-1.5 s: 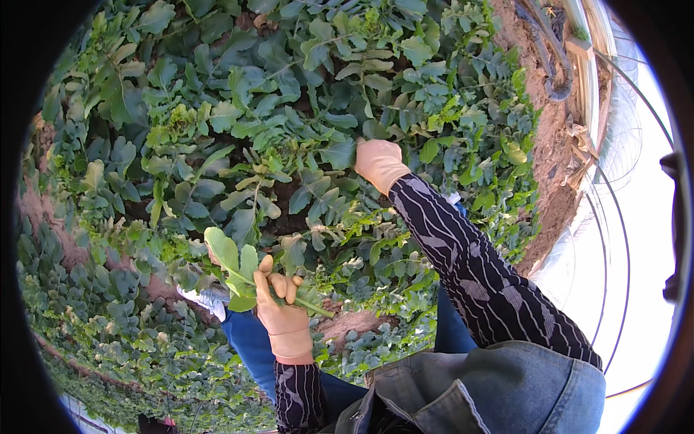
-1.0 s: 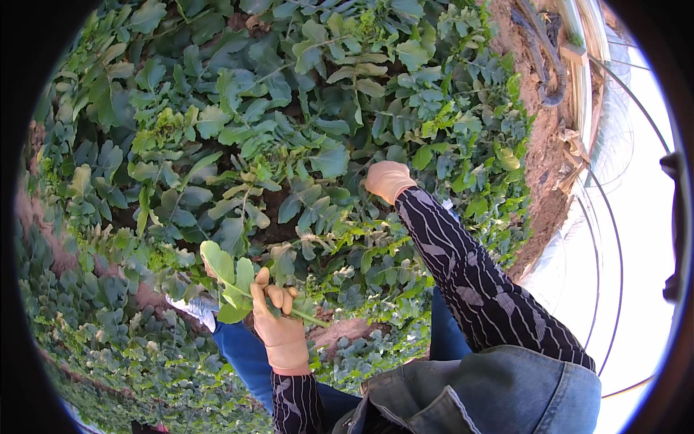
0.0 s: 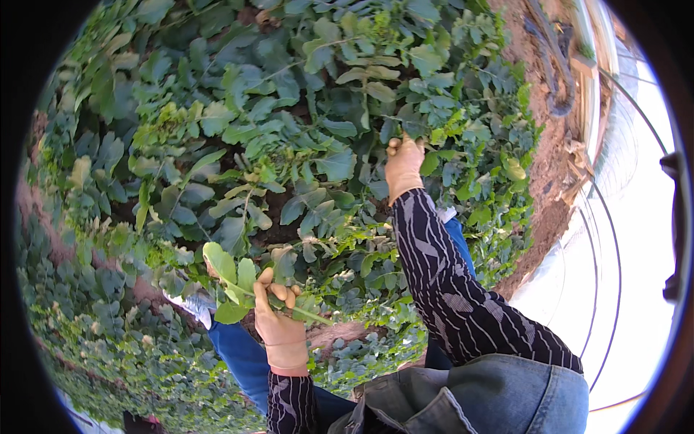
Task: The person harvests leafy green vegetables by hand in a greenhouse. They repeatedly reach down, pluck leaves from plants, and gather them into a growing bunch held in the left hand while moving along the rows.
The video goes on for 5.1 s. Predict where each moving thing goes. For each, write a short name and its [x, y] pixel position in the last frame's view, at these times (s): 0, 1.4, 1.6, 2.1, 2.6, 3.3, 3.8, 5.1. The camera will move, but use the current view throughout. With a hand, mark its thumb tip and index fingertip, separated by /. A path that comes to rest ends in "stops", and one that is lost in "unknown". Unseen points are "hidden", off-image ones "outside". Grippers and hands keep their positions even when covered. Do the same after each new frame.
bunch of green and yellowed leaves: [236, 285] [299, 257] [264, 265] [253, 268] [255, 273] [264, 276] [281, 268] [261, 274]
left hand: [256, 284]/[272, 271] [308, 281]/[317, 261] [292, 278]/[293, 262] [282, 281]/[288, 265] [278, 285]/[280, 268] [288, 284]/[292, 270] [295, 284]/[309, 273] [289, 291]/[293, 291]
right hand: [405, 131]/[409, 130] [343, 332]/[320, 324] [357, 250]/[342, 254] [340, 143]/[334, 131] [350, 137]/[343, 120] [318, 142]/[318, 129] [340, 282]/[326, 262] [429, 108]/[429, 106]

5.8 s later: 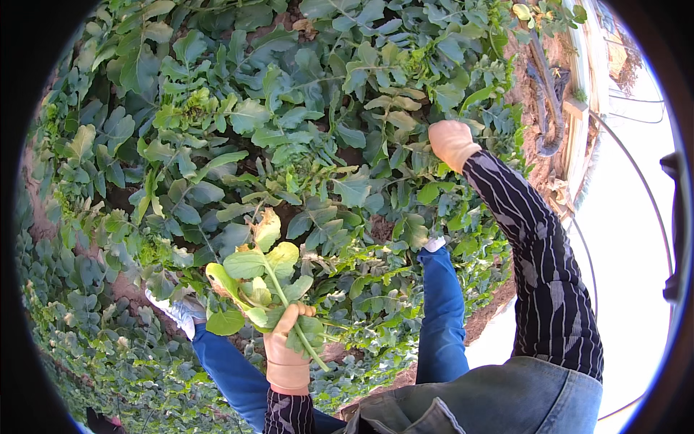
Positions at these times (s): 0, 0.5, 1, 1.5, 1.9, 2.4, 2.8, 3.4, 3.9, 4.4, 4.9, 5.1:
bunch of green and yellowed leaves: [260, 289] [263, 286] [264, 286] [263, 285] [262, 286] [266, 285] [284, 273] [286, 270] [273, 266] [250, 277] stops
left hand: [292, 306]/[295, 307] [294, 304]/[299, 305] [299, 306]/[299, 303] [297, 305]/[299, 303] [295, 305]/[297, 302] [293, 303]/[302, 302] [292, 301]/[313, 285] [319, 312]/[301, 278] [309, 302]/[311, 290] [291, 315]/[293, 298] [288, 317]/[290, 302] [286, 317]/[290, 306]
right hand: [440, 141]/[439, 139] [426, 115]/[428, 115] [394, 109]/[387, 103] [412, 103]/[410, 102] [422, 99]/[423, 90] [480, 147]/[483, 138] [349, 345]/[331, 335] [350, 302]/[354, 296] [402, 178]/[391, 159] [362, 48]/[361, 49] [386, 57]/[382, 52] [383, 40]/[385, 41]

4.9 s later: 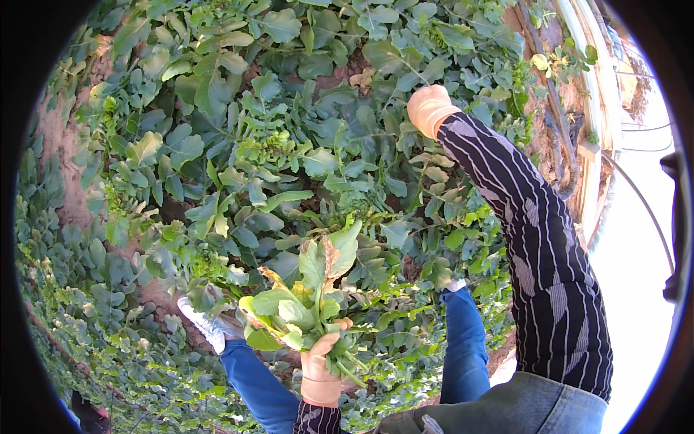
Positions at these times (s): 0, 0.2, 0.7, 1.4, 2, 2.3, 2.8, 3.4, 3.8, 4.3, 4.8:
bunch of green and yellowed leaves: [299, 304] [300, 300] [297, 296] [291, 286] [291, 292] [285, 298] [268, 296] [264, 292] [273, 290] [276, 289] [285, 285]
left hand: [332, 338]/[335, 325] [331, 337]/[335, 328] [318, 321]/[329, 324] [329, 330]/[329, 316] [332, 333]/[323, 316] [330, 340]/[327, 323] [312, 345]/[301, 305] [305, 340]/[306, 308] [309, 331]/[319, 304] [317, 336]/[313, 307] [328, 335]/[329, 312]
right hand: [427, 116]/[423, 111] [427, 102]/[427, 102] [395, 182]/[389, 192] [442, 84]/[426, 73] [421, 82]/[419, 79] [415, 85]/[415, 82] [427, 139]/[418, 125] [420, 70]/[415, 63] [405, 56]/[404, 56] [392, 55]/[390, 54] [388, 49]/[382, 52]

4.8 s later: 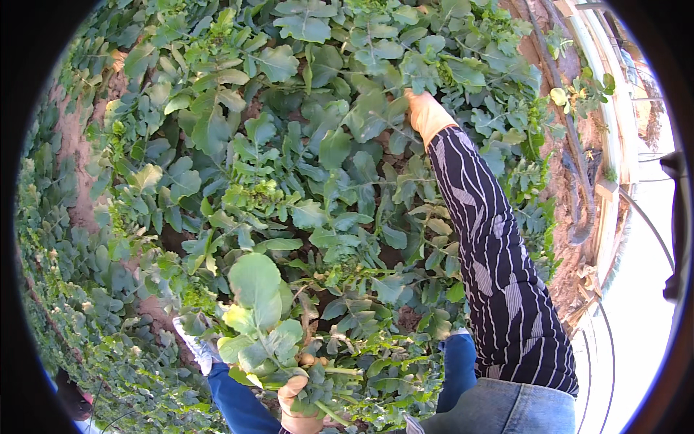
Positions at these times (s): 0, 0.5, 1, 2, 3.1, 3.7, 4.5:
bunch of green and yellowed leaves: [264, 331] [251, 330] [251, 331] [266, 349] hidden hidden hidden
left hand: [300, 384]/[303, 362] [291, 380]/[289, 368] [292, 381]/[290, 358] [310, 381]/[321, 348] [295, 393]/[290, 380] [298, 392]/[296, 375] [270, 332]/[244, 312]
right hand: [398, 86]/[393, 89] [393, 104]/[400, 101] [361, 105]/[365, 100] [322, 380]/[304, 333] [273, 274]/[271, 262] [284, 297]/[281, 277] [286, 261]/[285, 254]

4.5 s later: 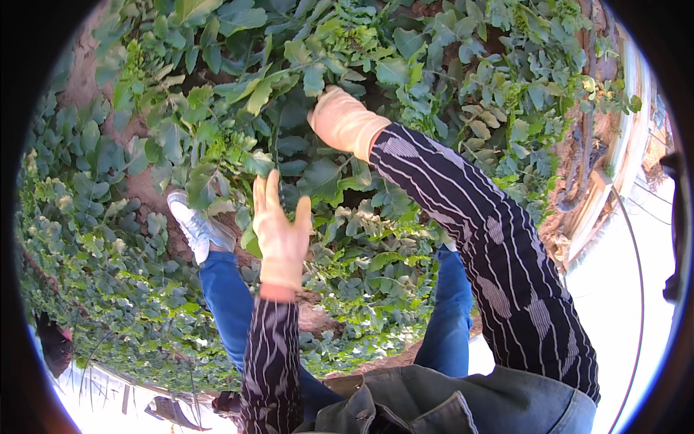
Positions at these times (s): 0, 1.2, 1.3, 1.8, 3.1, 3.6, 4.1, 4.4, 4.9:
bunch of green leafy stalks: hidden hidden hidden hidden [275, 291] [273, 305] [273, 304] [269, 304] [263, 305]
left hand: [301, 199]/[274, 173] [307, 271]/[292, 242] [309, 267]/[295, 239] [311, 270]/[293, 241] [283, 286]/[258, 262] [276, 295]/[248, 265] [279, 295]/[251, 269] [274, 294]/[247, 276] [268, 296]/[239, 268]
right hand: [328, 125]/[326, 119] [260, 156]/[272, 125] [258, 153]/[273, 122] [270, 138]/[274, 118] [307, 211]/[296, 195] [311, 161]/[300, 146] [311, 170]/[298, 153] [305, 173]/[297, 155] [301, 182]/[291, 175]

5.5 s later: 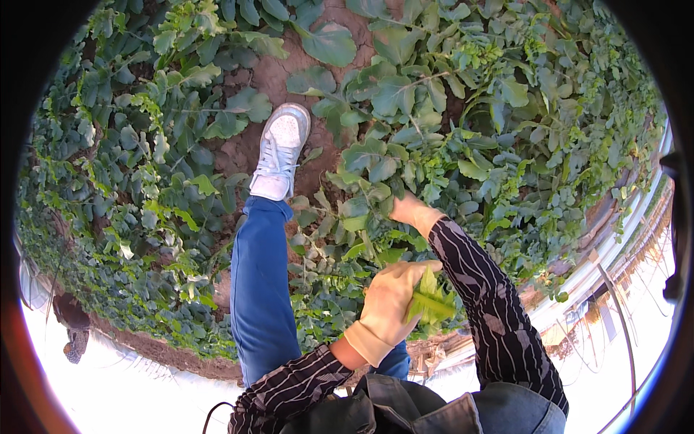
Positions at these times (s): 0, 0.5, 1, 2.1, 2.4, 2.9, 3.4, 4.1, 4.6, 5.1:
bunch of green leafy stalks: [429, 301] [433, 285] [440, 300] [428, 266] [431, 265] [415, 264] [351, 256] [370, 256] [351, 249] [361, 249]
left hand: [423, 295]/[439, 265] [418, 294]/[428, 269] [428, 296]/[450, 268] [424, 279]/[422, 275] [426, 284]/[422, 279] [420, 278]/[418, 274] [375, 253]/[365, 226] [381, 254]/[370, 227] [373, 244]/[358, 222] [385, 239]/[378, 221]
right hand: [376, 208]/[370, 196] [400, 214]/[402, 208] [451, 284]/[445, 272] [385, 160]/[384, 159] [391, 171]/[388, 166] [405, 176]/[403, 176] [392, 171]/[391, 165] [388, 155]/[387, 147] [409, 229]/[411, 209] [459, 191]/[453, 175]

